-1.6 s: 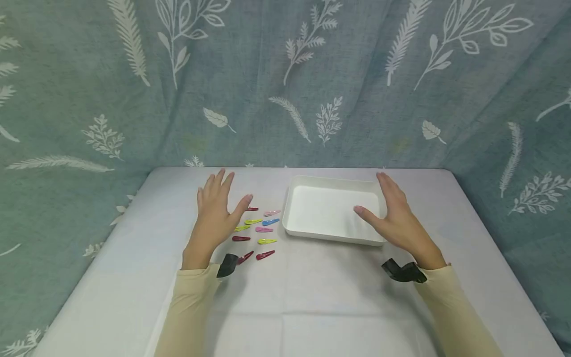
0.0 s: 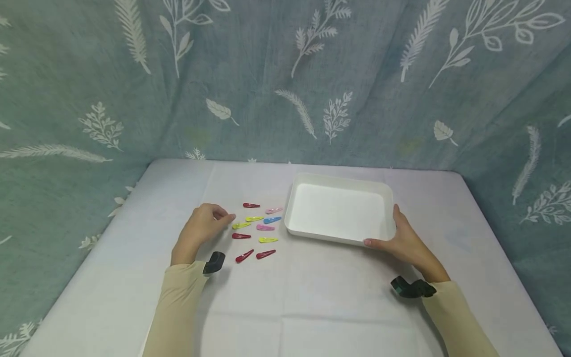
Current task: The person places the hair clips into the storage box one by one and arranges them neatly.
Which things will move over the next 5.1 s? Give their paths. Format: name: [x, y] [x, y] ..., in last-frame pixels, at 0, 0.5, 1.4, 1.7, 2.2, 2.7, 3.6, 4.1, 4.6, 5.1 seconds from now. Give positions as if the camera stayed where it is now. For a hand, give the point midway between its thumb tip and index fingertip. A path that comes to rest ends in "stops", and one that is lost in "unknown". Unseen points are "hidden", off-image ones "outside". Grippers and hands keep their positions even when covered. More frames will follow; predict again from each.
yellow hair clip: [241, 225] [243, 225] [244, 224] [243, 226] [245, 224] [253, 219] [283, 199] [306, 189] [326, 184] [341, 184]
left hand: [221, 218] [224, 226] [226, 226] [226, 225] [228, 220] [235, 214] [266, 195] [286, 186] [306, 181] [322, 181]

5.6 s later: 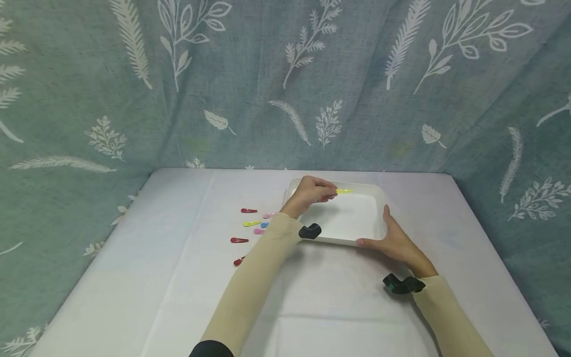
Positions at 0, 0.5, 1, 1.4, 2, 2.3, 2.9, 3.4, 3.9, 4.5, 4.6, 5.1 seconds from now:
yellow hair clip: [343, 191] [348, 200] [347, 206] stops
left hand: [325, 189] [331, 197] [330, 203] [330, 205] [330, 206] [329, 203] [318, 187] [294, 184] [262, 185] [238, 194] [237, 194] [231, 201]

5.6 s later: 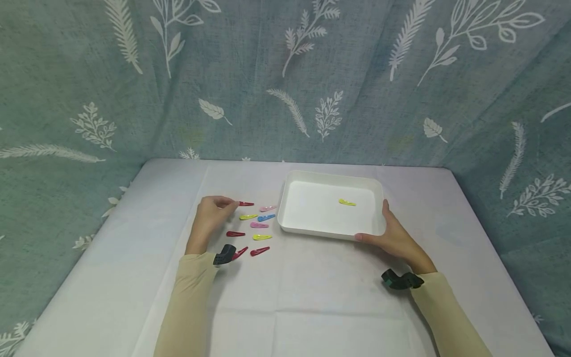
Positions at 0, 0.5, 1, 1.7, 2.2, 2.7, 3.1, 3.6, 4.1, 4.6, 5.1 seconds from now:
yellow hair clip: [249, 217] [249, 217] [249, 217] [250, 216] [250, 215] [249, 214] [249, 213] [252, 211] [258, 208] [267, 204] [284, 198]
left hand: [226, 203] [228, 211] [230, 216] [231, 220] [231, 216] [230, 211] [231, 211] [234, 208] [240, 206] [249, 199] [265, 194]

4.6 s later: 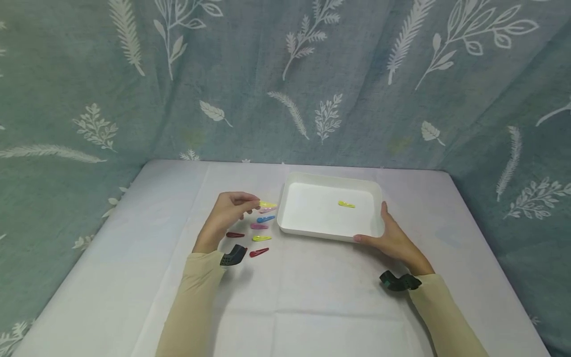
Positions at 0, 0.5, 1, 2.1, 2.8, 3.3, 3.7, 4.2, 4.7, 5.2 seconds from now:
yellow hair clip: [267, 205] [284, 200] [300, 196] [331, 198] [338, 204] [343, 207] [344, 209] stops
left hand: [249, 201] [265, 195] [281, 193] [312, 195] [320, 201] [324, 203] [327, 205] stops

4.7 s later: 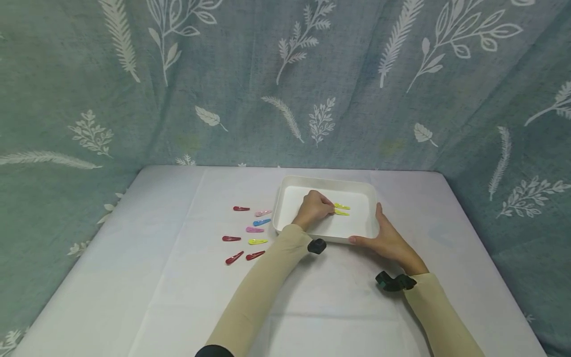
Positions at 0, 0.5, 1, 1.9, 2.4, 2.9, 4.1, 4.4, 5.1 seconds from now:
left hand: [323, 209] [323, 210] [322, 209] [319, 201] [299, 186] [253, 177] [213, 183] [213, 189] [217, 200]

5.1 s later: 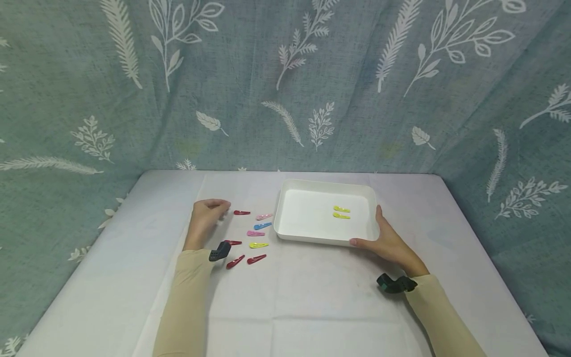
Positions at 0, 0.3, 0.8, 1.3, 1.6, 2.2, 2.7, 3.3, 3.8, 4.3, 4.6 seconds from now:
dark red hair clip: [242, 212] [242, 212] [242, 212] [242, 212] [242, 213] [244, 213] [244, 212] [243, 210] [247, 204] [255, 199] [261, 197]
left hand: [218, 204] [219, 207] [223, 210] [225, 214] [225, 214] [227, 214] [227, 215] [226, 207] [231, 200] [237, 195] [243, 194]

